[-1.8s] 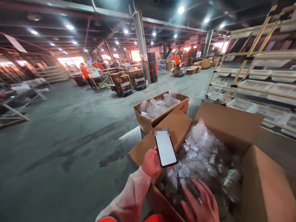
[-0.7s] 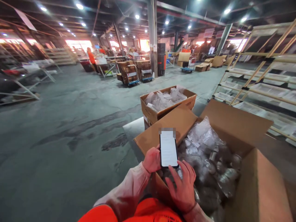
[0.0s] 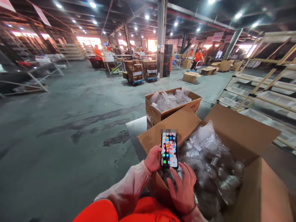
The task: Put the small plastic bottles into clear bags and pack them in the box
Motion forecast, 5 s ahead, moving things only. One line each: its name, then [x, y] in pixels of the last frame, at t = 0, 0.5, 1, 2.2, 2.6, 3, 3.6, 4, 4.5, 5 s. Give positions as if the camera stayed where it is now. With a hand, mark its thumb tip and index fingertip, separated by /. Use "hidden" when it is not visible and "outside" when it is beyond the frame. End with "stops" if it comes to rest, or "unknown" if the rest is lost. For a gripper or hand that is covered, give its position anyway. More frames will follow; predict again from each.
black smartphone: [169, 150] [169, 150] [171, 151] [163, 145] [163, 147] [164, 148] [166, 151] stops
left hand: [163, 150]/[169, 144] [164, 157]/[170, 144] [169, 165]/[173, 146] [154, 137]/[170, 139] [153, 138]/[171, 140] [154, 140]/[172, 141] [157, 141]/[174, 145] [158, 141]/[175, 146] stops
right hand: [171, 177]/[170, 169] [171, 177]/[170, 169] [171, 177]/[170, 169] [176, 177]/[173, 173] [175, 177]/[172, 174] [174, 178]/[171, 174] [168, 180]/[166, 171] [170, 180]/[167, 173] [169, 180]/[166, 173] [166, 181]/[164, 170]

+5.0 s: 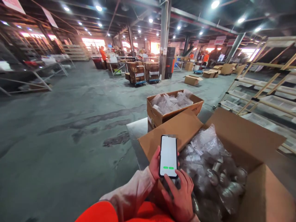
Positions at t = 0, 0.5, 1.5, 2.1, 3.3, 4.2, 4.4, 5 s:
black smartphone: [168, 157] [170, 158] [172, 160] [176, 166] stops
left hand: [160, 145]/[177, 151] [163, 146]/[172, 148] [167, 157]/[174, 152] [170, 158]/[181, 158] [166, 150]/[182, 155] [166, 150]/[181, 154] stops
right hand: [166, 186]/[165, 175] [170, 189]/[168, 179] [172, 187]/[170, 178] [176, 182]/[179, 171] [175, 181]/[179, 169] [174, 181]/[184, 167] [174, 180]/[184, 166] [166, 183]/[183, 166]

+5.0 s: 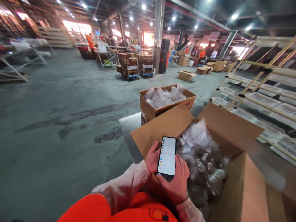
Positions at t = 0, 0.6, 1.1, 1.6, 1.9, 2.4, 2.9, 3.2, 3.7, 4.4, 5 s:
black smartphone: [167, 157] [167, 157] [163, 155] [164, 158] [166, 159] [166, 160] [164, 159] [164, 159] [164, 160] [174, 158] [189, 144]
clear bubble-wrap bag: hidden hidden hidden hidden [196, 137] [200, 144] [207, 157] [212, 168] [210, 167] [198, 174] [222, 184]
left hand: [159, 141]/[173, 145] [159, 142]/[173, 145] [159, 144]/[172, 147] [160, 145]/[172, 148] [160, 144]/[173, 149] [159, 144]/[173, 148] [158, 145]/[173, 151] [159, 145]/[173, 150] [159, 145]/[173, 151] [173, 143]/[182, 153] [200, 138]/[198, 135]
right hand: [158, 173]/[175, 157] [159, 173]/[175, 156] [182, 165]/[191, 158] [195, 168]/[195, 167] [191, 142]/[191, 141] [196, 146]/[203, 146] unknown

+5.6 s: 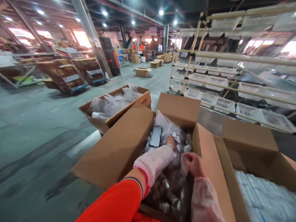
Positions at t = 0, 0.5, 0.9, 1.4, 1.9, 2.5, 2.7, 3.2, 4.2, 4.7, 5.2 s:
clear bubble-wrap bag: [184, 164] [176, 166] [173, 168] [178, 171] [174, 167] [172, 172] [172, 172] [171, 173] [174, 165] [178, 162] [175, 149]
small plastic bottle with white cap: hidden [173, 157] [171, 152] [176, 163] [173, 161] hidden hidden hidden hidden [168, 162] [158, 147]
left hand: [179, 140]/[175, 136] [177, 168]/[173, 159] [168, 159]/[168, 154] [177, 169]/[177, 153] [175, 169]/[171, 158] [162, 179]/[163, 174] [163, 176]/[163, 173] [153, 145]/[153, 135] [167, 155]/[164, 156] [168, 166]/[165, 160] [166, 151]/[162, 150]
right hand: [182, 158]/[181, 158] [178, 156]/[179, 162] [176, 160]/[178, 167] [176, 165]/[178, 166] [177, 159]/[177, 156] [177, 167]/[175, 168] [176, 168]/[174, 169] [175, 171]/[172, 172] [178, 162]/[176, 160] [184, 159]/[184, 158] [179, 160]/[181, 165]

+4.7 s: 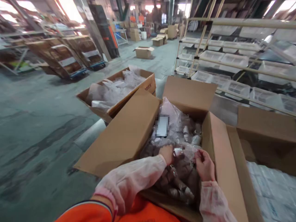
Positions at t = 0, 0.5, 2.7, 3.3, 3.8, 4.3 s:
clear bubble-wrap bag: [189, 154] [186, 142] [177, 156] [190, 172] [191, 170] [192, 168]
small plastic bottle with white cap: [177, 152] [167, 139] [169, 152] [185, 169] [182, 173] [183, 167]
left hand: [177, 157]/[174, 151] [176, 143]/[171, 142] [179, 153]/[177, 149] [182, 180]/[184, 163] [182, 189]/[191, 176] [187, 185]/[188, 171]
right hand: [195, 152]/[195, 150] [191, 155]/[193, 159] [186, 172]/[197, 155] [206, 176]/[221, 158] [188, 169]/[183, 172] [183, 168]/[181, 170]

